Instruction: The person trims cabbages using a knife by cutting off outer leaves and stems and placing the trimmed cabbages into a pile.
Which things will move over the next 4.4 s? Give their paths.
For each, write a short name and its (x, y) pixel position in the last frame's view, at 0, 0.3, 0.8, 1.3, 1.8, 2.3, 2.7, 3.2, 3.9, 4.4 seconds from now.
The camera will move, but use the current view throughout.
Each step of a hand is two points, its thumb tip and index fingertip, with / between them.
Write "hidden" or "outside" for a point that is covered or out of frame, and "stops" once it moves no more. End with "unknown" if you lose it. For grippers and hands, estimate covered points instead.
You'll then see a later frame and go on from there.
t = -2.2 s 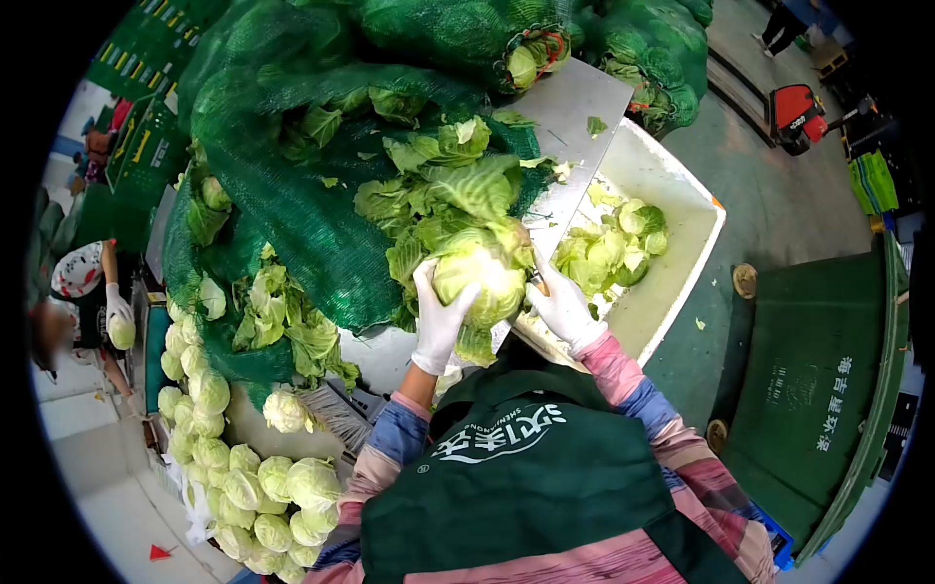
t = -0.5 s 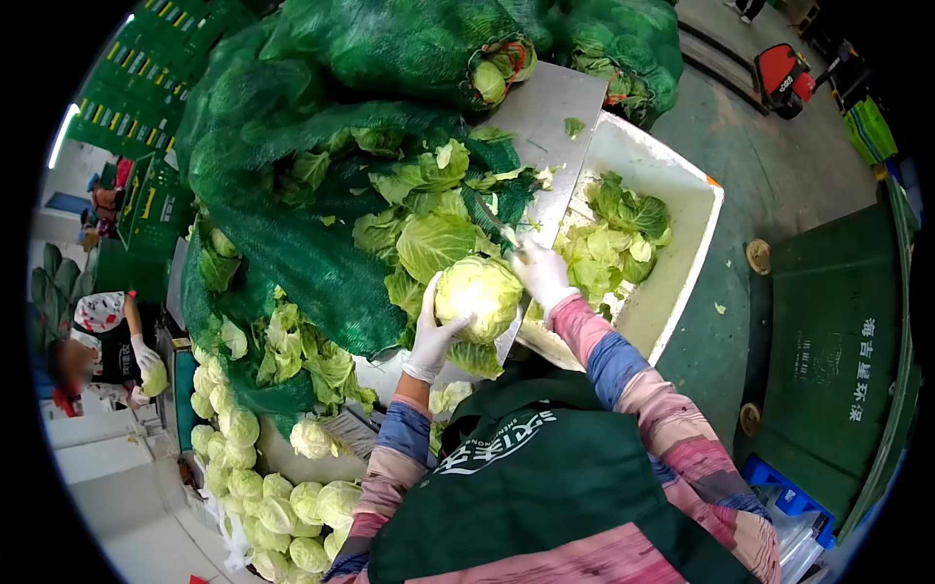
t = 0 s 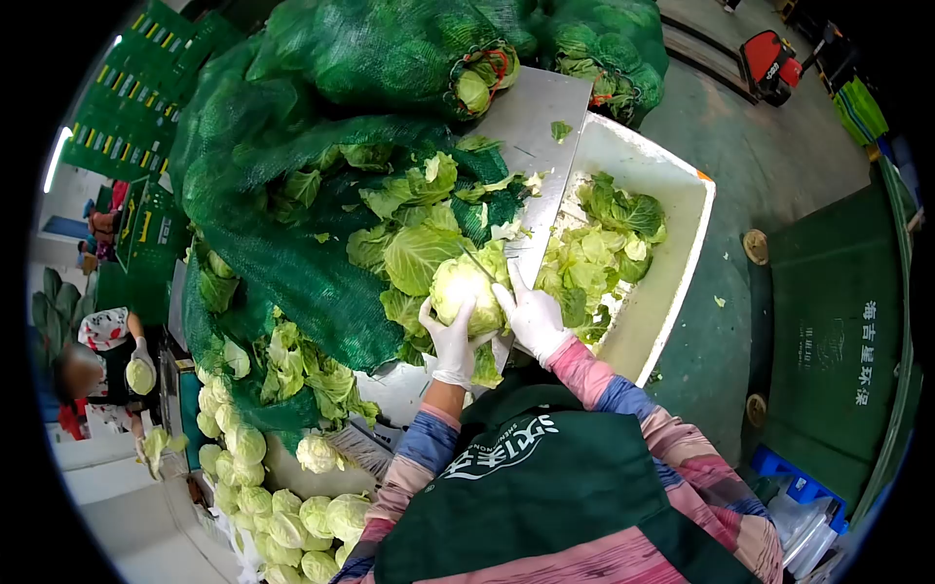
pale green cabbage: (469, 295) (452, 304) (457, 302) (459, 303) (454, 308) (491, 306) (501, 303) (477, 300) (497, 312) (474, 293)
knife with wooden handle: (484, 272) (536, 253) (468, 255) (504, 252) (509, 254) (490, 272) (515, 259) (484, 279) (541, 246) (509, 278)
left hand: (471, 300)/(436, 295) (435, 319)/(423, 301) (470, 318)/(425, 300) (460, 320)/(424, 296) (449, 327)/(421, 309) (503, 332)/(461, 276) (504, 332)/(465, 274) (475, 327)/(435, 287) (493, 352)/(464, 290) (472, 308)/(430, 284)
right hand: (494, 291)/(514, 260) (536, 268)/(547, 256) (465, 297)/(487, 257) (494, 283)/(511, 270) (514, 284)/(524, 273) (511, 293)/(511, 259) (528, 274)/(528, 257) (504, 303)/(512, 267) (543, 254)/(552, 237) (508, 300)/(516, 299)

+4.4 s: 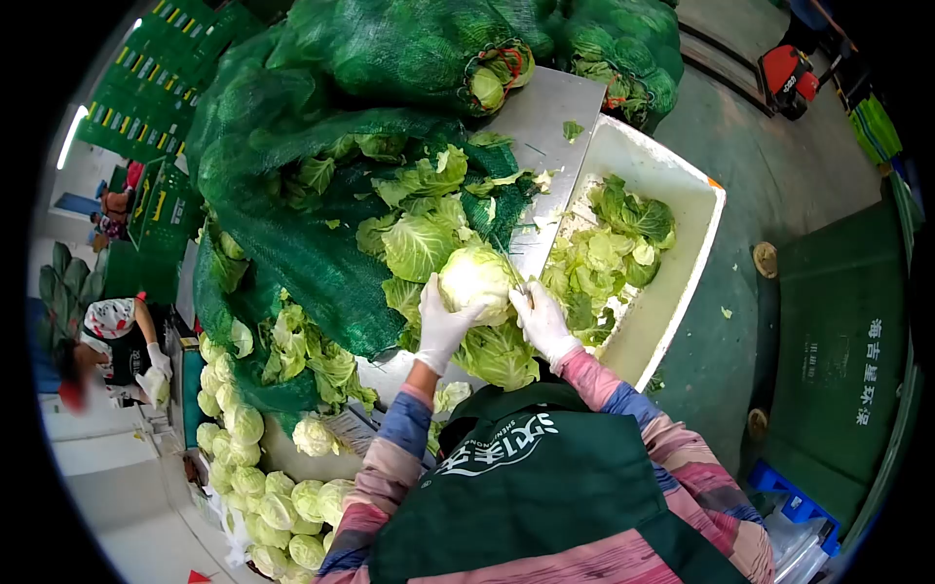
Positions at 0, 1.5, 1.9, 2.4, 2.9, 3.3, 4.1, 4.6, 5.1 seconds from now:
pale green cabbage: (478, 285) (475, 305) (487, 293) (495, 291) (486, 309) (497, 304) (495, 316) (488, 314) (488, 294)
knife with wooden handle: (513, 272) (517, 238) (486, 276) (483, 274) (514, 265) (496, 294) (546, 253) (529, 274) (533, 263)
left hand: (474, 299)/(434, 274) (483, 343)/(438, 291) (491, 322)/(457, 277) (499, 320)/(468, 277) (489, 324)/(450, 300) (534, 314)/(474, 279) (508, 352)/(465, 294) (490, 349)/(460, 295) (510, 316)/(463, 265)
right hand: (510, 292)/(519, 293) (522, 260)/(534, 261) (509, 282)/(511, 242) (504, 276)/(499, 247) (509, 275)/(519, 243) (514, 305)/(517, 261) (539, 272)/(556, 260) (529, 289)/(541, 294) (521, 297)/(525, 293)

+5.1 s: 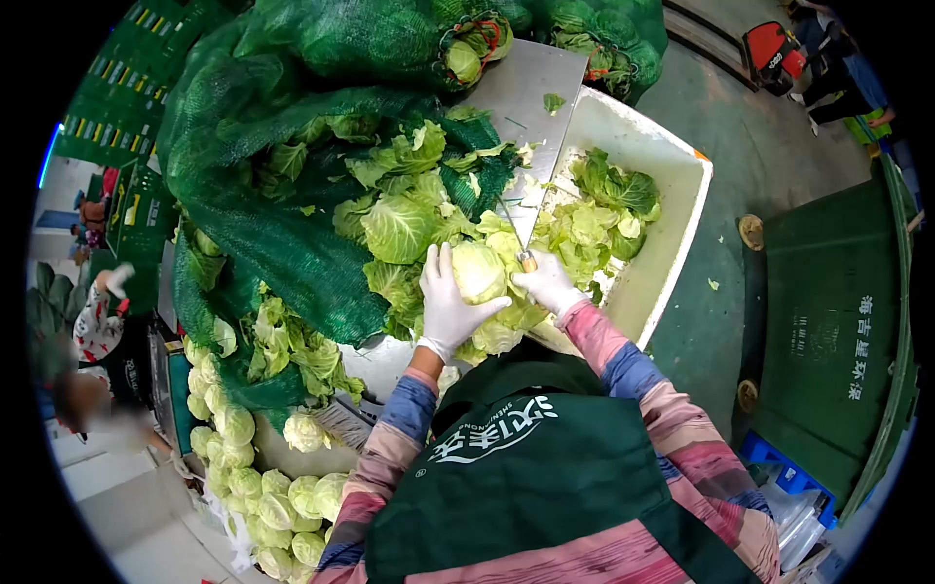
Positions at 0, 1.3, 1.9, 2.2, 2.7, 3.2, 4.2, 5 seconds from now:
pale green cabbage: (472, 274) (468, 266) (471, 247) (489, 260) (475, 272) (463, 282) (430, 274) (404, 302)
knife with wooden handle: (517, 239) (496, 244) (471, 237) (530, 209) (501, 223) (508, 242) (408, 273) (415, 286)
left hand: (496, 296)/(445, 245) (484, 295)/(441, 264) (493, 264)/(445, 225) (515, 295)/(464, 248) (487, 310)/(441, 253) (477, 317)/(430, 266) (362, 296)/(409, 261) (359, 330)/(397, 296)
right hand: (507, 276)/(511, 271) (492, 262)/(507, 249) (489, 256)/(500, 219) (537, 199)/(542, 198) (482, 241)/(512, 215) (496, 257)/(511, 259) (428, 325)/(421, 252) (399, 301)/(399, 286)

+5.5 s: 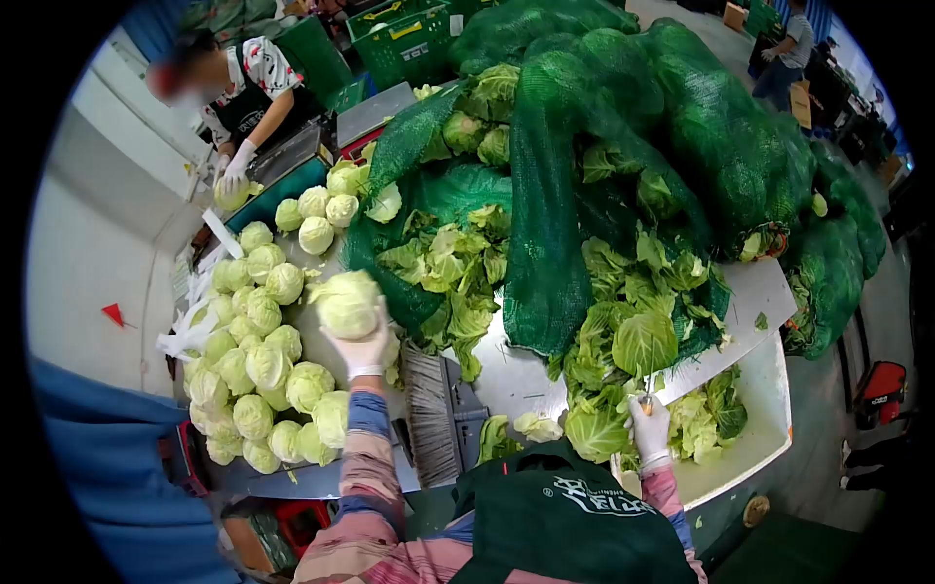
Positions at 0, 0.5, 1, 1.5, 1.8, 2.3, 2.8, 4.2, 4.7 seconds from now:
pale green cabbage: (346, 304) (316, 235) stops
leafy green cabbage: (497, 92) (497, 92) (503, 78) (495, 81) (468, 111) (647, 314) (669, 380) (681, 391) (678, 390)
knife with wooden handle: (647, 388) (621, 380) (669, 371) (669, 361) (668, 362) (700, 352) (694, 370) (695, 348) (692, 410)
left hand: (323, 319)/(357, 294) (395, 216)/(416, 218) (511, 103)/(485, 65) (502, 104)/(473, 75) (451, 127)/(438, 121) (614, 320)/(611, 269) (669, 344)/(666, 343) (666, 420)/(671, 341) (665, 402)/(667, 346)
right hand: (631, 398)/(631, 404) (613, 393)/(629, 373) (664, 377)/(673, 373) (663, 366)/(673, 366) (662, 365)/(674, 364) (677, 367)/(681, 358) (682, 389)/(700, 375) (689, 373)/(698, 371) (686, 427)/(692, 422)

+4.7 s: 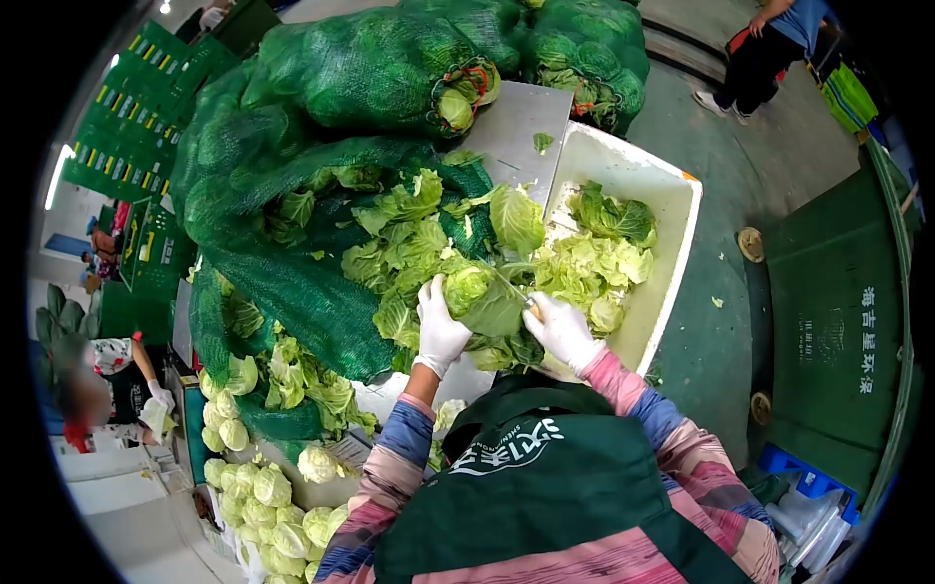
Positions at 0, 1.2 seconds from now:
left hand: (486, 313)/(439, 275) (485, 334)/(434, 295)

